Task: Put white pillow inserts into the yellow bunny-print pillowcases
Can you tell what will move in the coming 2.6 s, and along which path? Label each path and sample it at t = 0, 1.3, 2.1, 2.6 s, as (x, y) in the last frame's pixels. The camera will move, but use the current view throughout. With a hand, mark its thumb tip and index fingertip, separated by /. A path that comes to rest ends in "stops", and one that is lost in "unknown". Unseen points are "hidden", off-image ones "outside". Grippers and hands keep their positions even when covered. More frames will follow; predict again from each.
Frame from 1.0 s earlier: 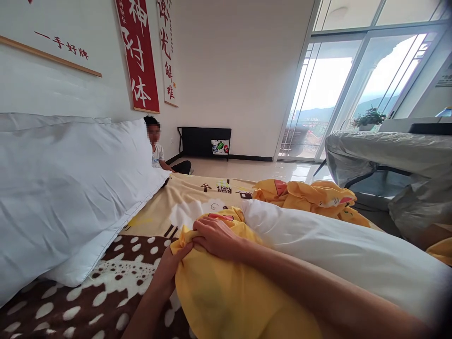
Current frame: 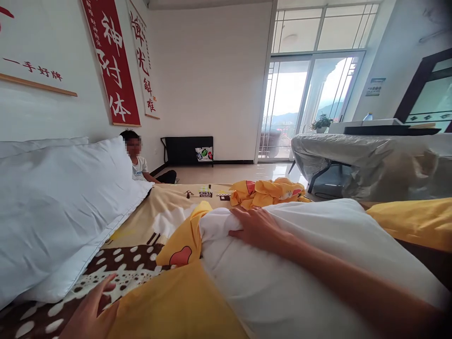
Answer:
yellow bunny-print pillowcase: (177, 292) (182, 325) (202, 220) (216, 244)
white pillow insert: (311, 264) (388, 320) (360, 238) (329, 244)
left hand: (117, 296)/(115, 283) (239, 216)/(234, 225) (297, 168)/(289, 183) (277, 220)/(274, 229)
right hand: (231, 232)/(232, 215) (230, 289)/(228, 282) (260, 208)/(255, 210) (249, 229)/(245, 228)

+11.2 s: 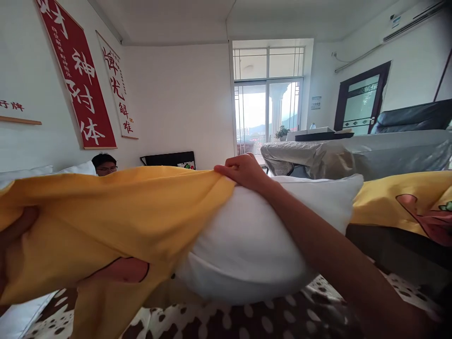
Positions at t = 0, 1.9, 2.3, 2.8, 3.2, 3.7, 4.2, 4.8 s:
yellow bunny-print pillowcase: (117, 231) (152, 265) (159, 256) (162, 248) (173, 317) (165, 320) (142, 327) (132, 288)
white pillow insert: (258, 240) (237, 237) (241, 234) (241, 213) (243, 254) (247, 261) (252, 281) (238, 284)
right hand: (214, 172)/(231, 181) (215, 258)/(201, 234) (237, 267)/(215, 246) (202, 216)/(195, 216) (215, 291)/(214, 286) (226, 325)/(221, 320) (212, 229)/(211, 218) (208, 271)/(197, 261)

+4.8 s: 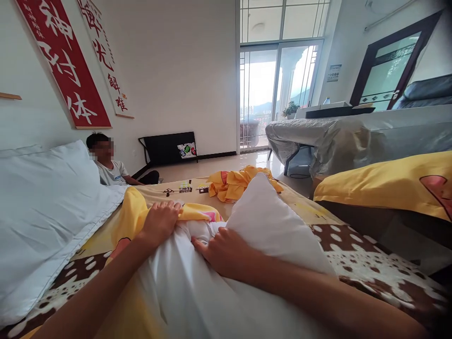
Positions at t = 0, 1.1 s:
yellow bunny-print pillowcase: (127, 268) (129, 257)
white pillow insert: (237, 264) (241, 274)
left hand: (172, 213)/(177, 211) (192, 232)/(201, 232)
right hand: (206, 252)/(195, 241) (211, 248)/(209, 246)

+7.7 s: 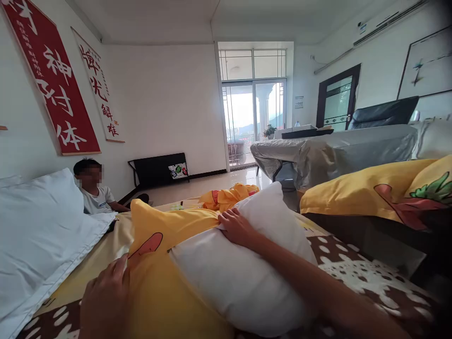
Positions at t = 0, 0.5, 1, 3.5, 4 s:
yellow bunny-print pillowcase: (159, 278) (152, 285) (151, 289) (140, 268) hidden
white pillow insert: (244, 259) (239, 244) (231, 227) hidden hidden
left hand: (132, 266)/(135, 261) (221, 282)/(223, 270) (238, 275)/(231, 282) (228, 258)/(230, 264) unknown
right hand: (222, 225)/(219, 222) (249, 299)/(223, 258) (213, 240)/(201, 240) unknown

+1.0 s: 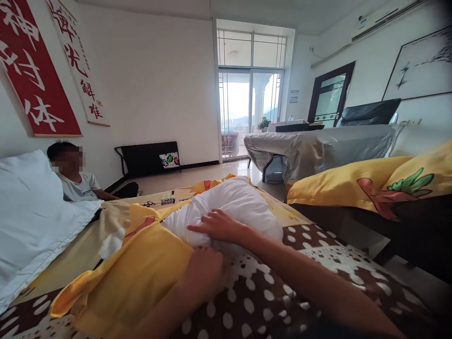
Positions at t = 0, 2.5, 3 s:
yellow bunny-print pillowcase: (138, 278) (125, 259) hidden
left hand: (227, 263)/(220, 269) (219, 248)/(221, 253) unknown

